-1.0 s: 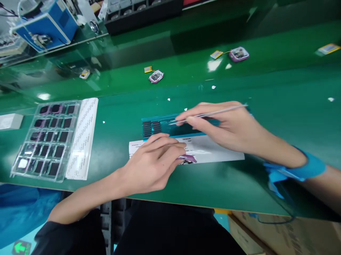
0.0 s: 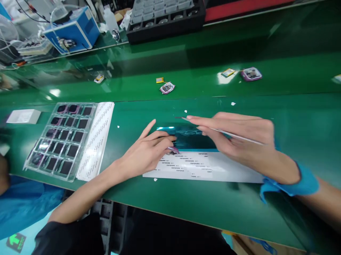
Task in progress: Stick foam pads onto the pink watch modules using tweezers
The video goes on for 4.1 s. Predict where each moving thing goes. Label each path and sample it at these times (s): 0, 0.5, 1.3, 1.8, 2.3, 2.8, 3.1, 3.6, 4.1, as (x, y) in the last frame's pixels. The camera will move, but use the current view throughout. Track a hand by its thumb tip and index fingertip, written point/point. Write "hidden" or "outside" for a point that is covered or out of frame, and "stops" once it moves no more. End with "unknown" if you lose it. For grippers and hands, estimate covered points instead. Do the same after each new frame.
metal tweezers: (221, 131) (243, 202) (213, 201) (223, 202) (220, 194) (214, 183) (216, 183) (227, 158) (216, 172)
pink watch module with battery: (173, 149) (161, 128) (171, 144) (173, 141) (167, 130) (123, 91) stops
pink watch module with battery: (167, 88) (167, 88) (167, 88) (167, 88) (167, 88) (151, 90) (152, 88) (182, 146) (182, 153)
black foam pad: (177, 117) (180, 146) (167, 156) (169, 154) hidden hidden hidden hidden hidden
left hand: (171, 152)/(176, 156) (158, 128)/(158, 133) (180, 148)/(157, 153) (180, 148)/(168, 144) (166, 132)/(160, 118) (153, 94)/(148, 92) (150, 91)/(146, 90) (193, 149)/(192, 146) (188, 157)/(194, 151)
right hand: (200, 129)/(184, 122) (226, 179)/(203, 170) (199, 174)/(179, 170) (205, 174)/(184, 166) (214, 168)/(190, 165) (202, 161)/(183, 160) (203, 159)/(183, 163) (201, 153)/(199, 142) (194, 161)/(191, 162)

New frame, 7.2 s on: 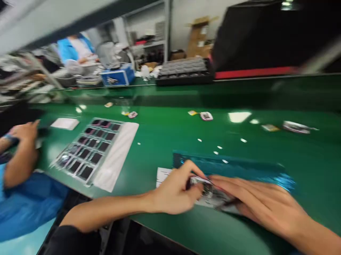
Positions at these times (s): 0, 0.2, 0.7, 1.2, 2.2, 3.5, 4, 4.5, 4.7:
metal tweezers: hidden (232, 208) (231, 216) (275, 193) (292, 186) (309, 205) (221, 161) (216, 163) (245, 157)
pink watch module with battery: (201, 186) (212, 190) (209, 193) (219, 194) (227, 199) (224, 200) (196, 173) (190, 172) (198, 179)
left hand: (208, 188)/(206, 181) (206, 190)/(204, 184) (206, 193)/(199, 192) (216, 191)/(212, 190) (216, 201)/(225, 202) (215, 201)/(230, 201) (176, 168)/(190, 171) (177, 168)/(185, 169) (185, 169)/(195, 175)

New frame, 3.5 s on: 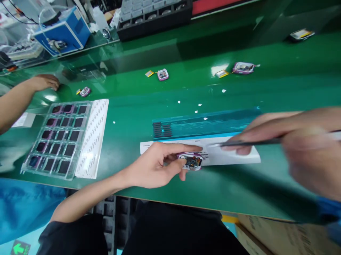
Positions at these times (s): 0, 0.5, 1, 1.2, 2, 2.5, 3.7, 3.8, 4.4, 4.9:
metal tweezers: (277, 141) (196, 118) (191, 122) (217, 106) (198, 168) (196, 174) (203, 169) (209, 169) (201, 158) (206, 146)
pink watch module with battery: (191, 161) (169, 138) (165, 139) (165, 146) (145, 126) (146, 129) (146, 125) (150, 127) (112, 83) (107, 87)
pink watch module with battery: (163, 74) (163, 74) (163, 74) (163, 74) (163, 74) (163, 74) (163, 74) (163, 74) (163, 74) (173, 117)
black foam pad: hidden hidden hidden (175, 100) (157, 135) (157, 139) hidden hidden hidden hidden
left hand: (189, 160)/(203, 155) (153, 138)/(168, 137) (155, 138)/(164, 136) (159, 137)/(171, 141) (162, 126)/(149, 131) (161, 130)/(149, 137) (165, 132)/(158, 120) (165, 130)/(158, 117) (134, 80)/(136, 76) (171, 109)/(169, 104)
right hand: (253, 136)/(226, 151) (181, 121)/(174, 127) (181, 120)/(169, 123) (197, 107)/(182, 105) (190, 153)/(167, 147) (184, 157)/(166, 149) (197, 157)/(177, 147) (199, 154)/(180, 145) (196, 146)/(175, 143) (200, 138)/(184, 137)

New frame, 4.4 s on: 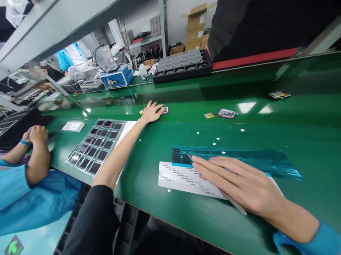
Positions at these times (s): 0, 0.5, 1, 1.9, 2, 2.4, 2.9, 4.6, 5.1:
metal tweezers: (217, 186) (222, 176) (210, 193) (221, 188) (223, 193) (233, 190) (238, 194) (225, 169) (277, 170)
pink watch module with battery: (145, 111) (140, 118) stops
pink watch module with battery: (165, 110) (193, 145) (195, 167) (189, 164) (190, 165) (190, 164) (193, 172) (192, 171) (197, 176)
left hand: (162, 111)/(164, 108) (192, 139)/(191, 135) (199, 174)/(200, 166) (197, 164)/(191, 163) (196, 166)/(191, 165) (198, 169)/(201, 165) (206, 179)/(203, 173) (200, 179)/(194, 171) (205, 182)/(211, 185)
right hand: (213, 175)/(194, 167) (217, 168)/(202, 164) (209, 171)/(198, 171) (209, 169)/(195, 167) (214, 171)/(195, 169) (209, 167)/(202, 169) (211, 170)/(199, 169) (196, 170)/(197, 174) (254, 157)/(242, 178)

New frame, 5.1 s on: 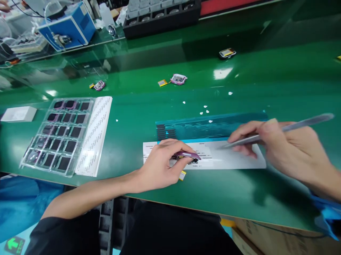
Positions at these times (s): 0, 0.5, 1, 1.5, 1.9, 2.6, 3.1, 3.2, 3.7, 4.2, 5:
metal tweezers: (274, 132) (254, 136) (299, 126) (245, 133) (243, 133) (212, 128) (201, 126) (202, 129) (222, 134) (227, 173) (212, 179)
pink watch module with battery: (186, 157) (196, 158) (200, 159) (192, 154) (192, 153) (167, 126) (168, 142) (170, 142) (174, 151) (167, 126) (164, 130)
small white adhesive pad: hidden hidden (219, 139) (188, 156) (187, 154) hidden hidden hidden hidden hidden hidden
left hand: (193, 156)/(199, 158) (190, 159)/(199, 162) (197, 159)/(204, 157) (192, 162)/(207, 145) (192, 162)/(204, 142) (167, 130)/(179, 124) (165, 137)/(173, 142) (166, 137)/(174, 142) (171, 140)/(180, 146) (168, 122)/(167, 128) (178, 131)/(162, 138)
right hand: (255, 120)/(230, 144) (236, 131)/(219, 147) (272, 122)/(242, 134) (220, 130)/(210, 159) (217, 129)/(209, 158) unknown

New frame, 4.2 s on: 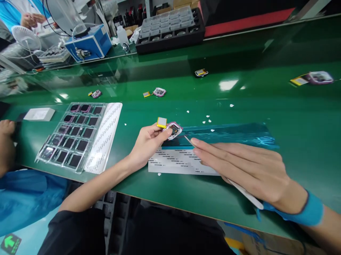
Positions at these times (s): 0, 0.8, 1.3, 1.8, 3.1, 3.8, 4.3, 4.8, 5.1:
metal tweezers: (224, 174) (212, 180) (215, 178) (222, 169) (226, 165) (210, 158) (205, 168) (214, 177) (207, 173)
pink watch module with battery: (173, 130) (171, 133) (172, 132) (123, 89) stops
pink watch module with battery: (159, 92) (159, 92) (159, 92) (159, 92) (190, 146) (183, 147) (182, 157) stops
left hand: (174, 128)/(172, 133) (182, 137)/(168, 141) (180, 137)/(173, 129) (130, 87)/(129, 87) (194, 151)/(202, 139) (186, 144)/(193, 144) (195, 153)/(191, 156) (196, 155)/(192, 160) (192, 155)/(196, 159)
right hand: (215, 160)/(198, 156) (201, 165)/(185, 159) (205, 165)/(190, 155) (210, 153)/(199, 147) (204, 148)/(197, 145) (205, 149)/(193, 148) (210, 151)/(189, 147) (199, 155)/(192, 144) (203, 155)/(190, 145)

